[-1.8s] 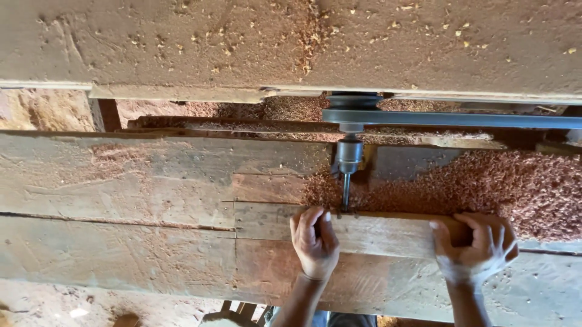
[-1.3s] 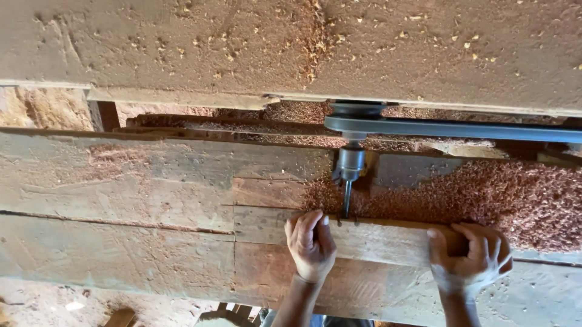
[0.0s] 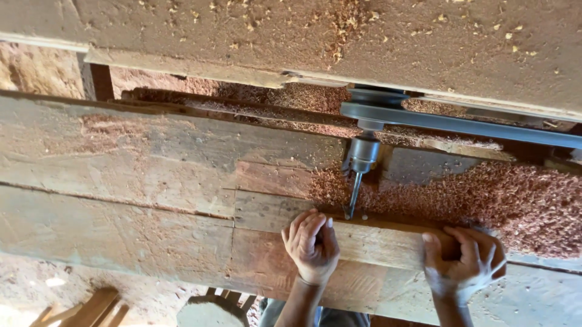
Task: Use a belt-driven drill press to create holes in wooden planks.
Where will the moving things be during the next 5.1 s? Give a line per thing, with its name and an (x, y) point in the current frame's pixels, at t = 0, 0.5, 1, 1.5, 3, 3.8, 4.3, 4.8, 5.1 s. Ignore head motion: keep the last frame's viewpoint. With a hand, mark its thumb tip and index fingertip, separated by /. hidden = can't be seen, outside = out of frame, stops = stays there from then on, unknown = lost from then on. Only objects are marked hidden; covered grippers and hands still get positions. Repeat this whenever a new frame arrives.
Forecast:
left hand: (327, 217)/(324, 216) (324, 213)/(322, 213) (324, 210)/(323, 209) (326, 205)/(326, 205) (332, 217)/(331, 214) (329, 227)/(329, 222) (333, 220)/(333, 216) (332, 218)/(333, 216) (331, 214)/(331, 211)

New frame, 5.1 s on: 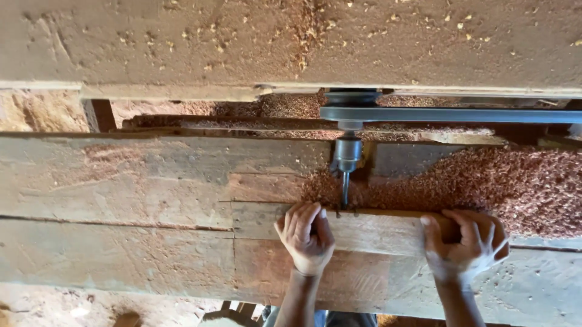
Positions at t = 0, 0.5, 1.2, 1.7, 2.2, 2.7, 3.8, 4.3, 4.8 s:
short wooden plank: (393, 233) (398, 234) (397, 232) (393, 245) (388, 241) (386, 238) (382, 237) (381, 231) (383, 232)
left hand: (320, 207)/(319, 204) (319, 213)/(315, 204) (318, 213)/(322, 200) (315, 227)/(315, 219) (316, 220)/(309, 215) (313, 216)/(307, 214) (312, 211)/(305, 210) (312, 206)/(307, 204) (313, 203)/(308, 203)
right hand: (434, 216)/(450, 219) (439, 217)/(457, 221) (443, 214)/(456, 219) (423, 228)/(447, 227) (419, 226)/(441, 225) (416, 220)/(437, 222) (417, 216)/(440, 220) stops

